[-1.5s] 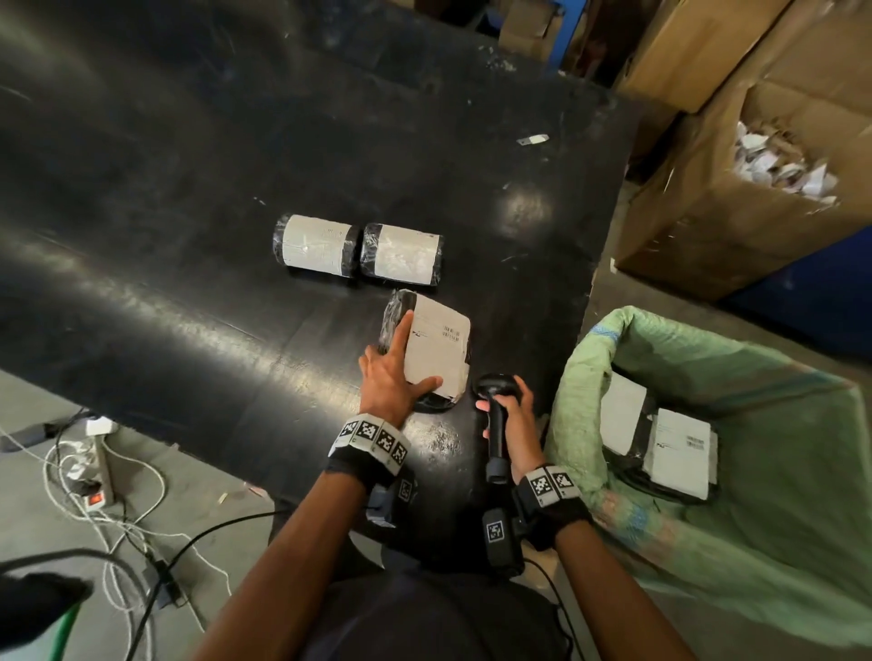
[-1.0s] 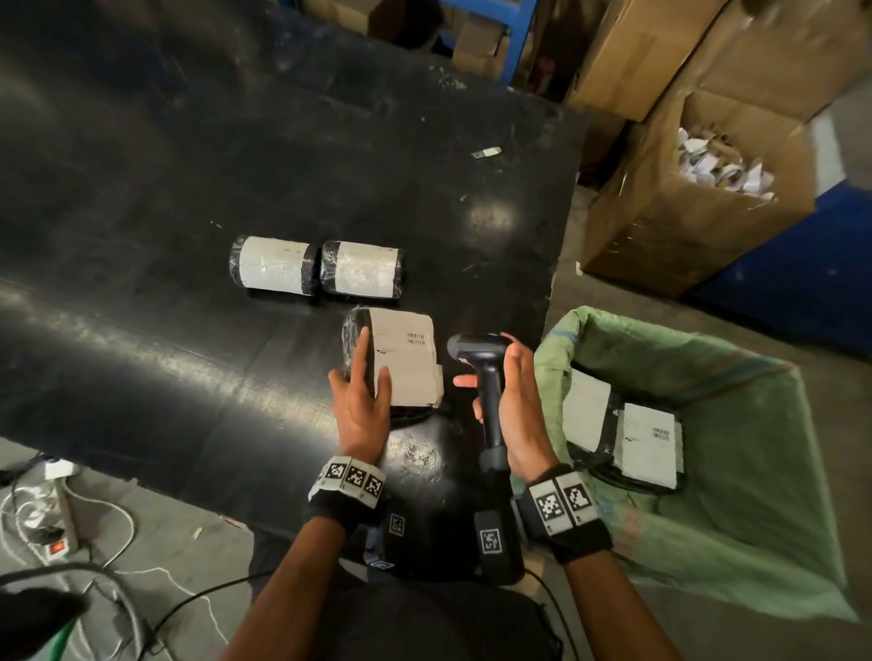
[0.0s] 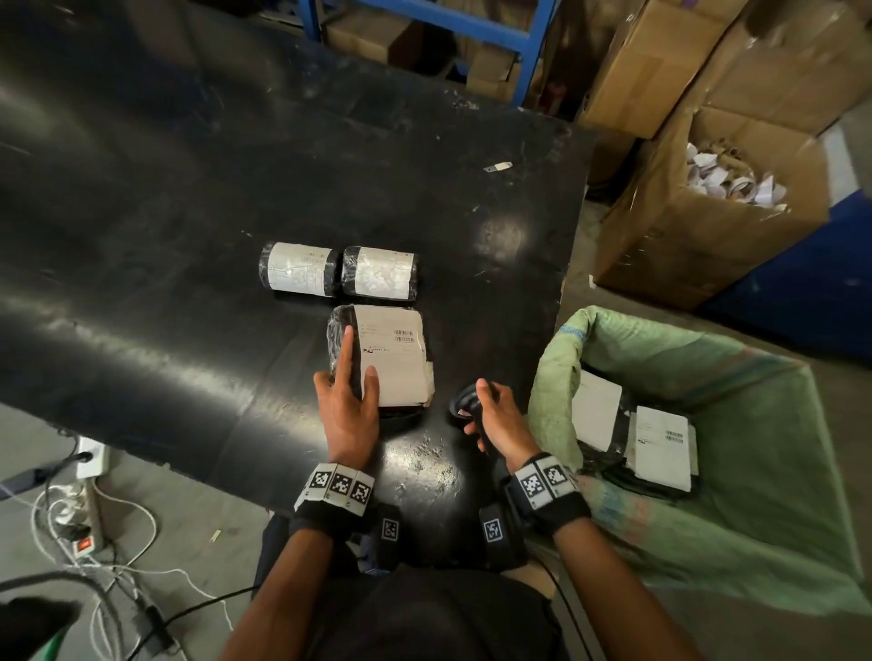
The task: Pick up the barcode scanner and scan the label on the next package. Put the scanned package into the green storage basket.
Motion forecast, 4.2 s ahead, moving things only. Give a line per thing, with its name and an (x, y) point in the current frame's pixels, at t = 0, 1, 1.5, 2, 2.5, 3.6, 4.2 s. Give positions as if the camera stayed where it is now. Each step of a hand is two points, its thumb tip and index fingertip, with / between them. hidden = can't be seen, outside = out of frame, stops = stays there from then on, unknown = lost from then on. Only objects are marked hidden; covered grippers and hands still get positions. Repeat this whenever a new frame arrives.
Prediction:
black handheld barcode scanner: (470, 408) (447, 404) (436, 403) stops
flat black package with white label: (381, 357) (490, 357) (672, 392) (703, 419) (661, 437) (678, 437) (678, 437)
left hand: (370, 369)/(341, 331) (463, 364)/(444, 320) (639, 386)/(636, 340) (602, 403)/(584, 354) (589, 416)/(581, 360) (276, 303)/(277, 235) (271, 307)/(262, 260)
right hand: (479, 378)/(482, 386) (514, 372)/(529, 335) (700, 414)/(722, 379) (721, 417)/(727, 395) (682, 448)/(697, 426) (437, 369)/(475, 351) (443, 366)/(461, 356)

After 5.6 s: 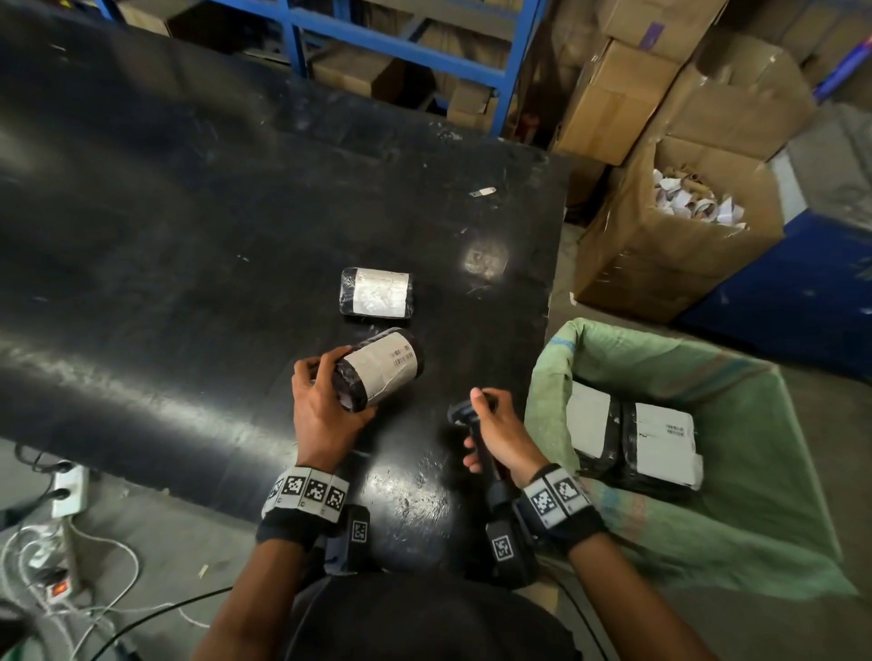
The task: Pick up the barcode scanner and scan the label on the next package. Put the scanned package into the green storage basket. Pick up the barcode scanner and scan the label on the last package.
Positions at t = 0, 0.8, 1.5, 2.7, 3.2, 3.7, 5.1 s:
black handheld barcode scanner: (480, 439) (446, 399) (446, 399) (446, 399) (446, 399) (442, 406) (510, 411)
black cylindrical package with white label: (379, 368) (402, 368) (588, 407) (594, 373) (602, 384) stops
black cylindrical package with white label: (376, 293) (376, 293) (376, 293) (376, 293) (378, 293) (380, 306) (406, 354)
left hand: (372, 410)/(349, 353) (398, 406)/(386, 338) (563, 405)/(562, 341) (473, 325)/(470, 310) (356, 312)/(347, 254) (373, 331)/(353, 290) (406, 394)/(379, 335)
right hand: (471, 388)/(476, 396) (463, 394)/(492, 340) (629, 436)/(641, 370) (592, 345)/(603, 324) (457, 368)/(477, 369) (451, 381)/(465, 374) (530, 363)/(508, 350)

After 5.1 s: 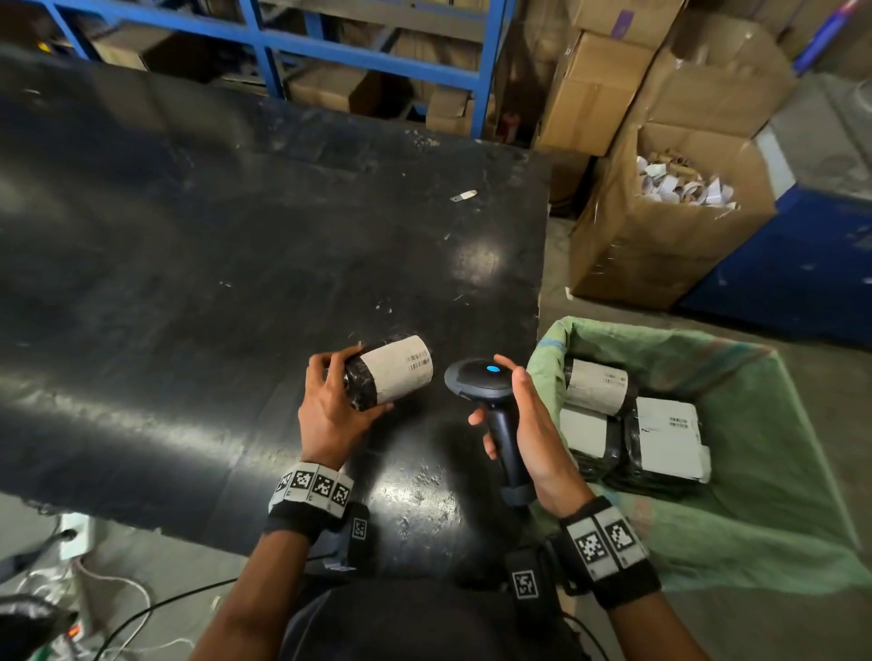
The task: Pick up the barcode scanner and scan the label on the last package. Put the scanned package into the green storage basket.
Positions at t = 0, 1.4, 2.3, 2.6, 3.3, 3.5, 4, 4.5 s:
black handheld barcode scanner: (499, 421) (439, 448) (439, 448) (439, 448) (439, 448) (448, 446) (464, 350) (468, 311)
black cylindrical package with white label: (390, 371) (502, 408) (681, 396) stops
left hand: (392, 411)/(359, 354) (484, 447)/(479, 369) (578, 427)/(564, 369) (585, 430)/(570, 370) (377, 387)/(366, 359) (373, 404)/(365, 374) stops
right hand: (512, 371)/(491, 359) (527, 453)/(539, 376) (707, 423)/(708, 380) (704, 420)/(698, 381) (457, 385)/(478, 376) (454, 393)/(467, 384) (465, 298)/(475, 296) (465, 260)/(481, 272)

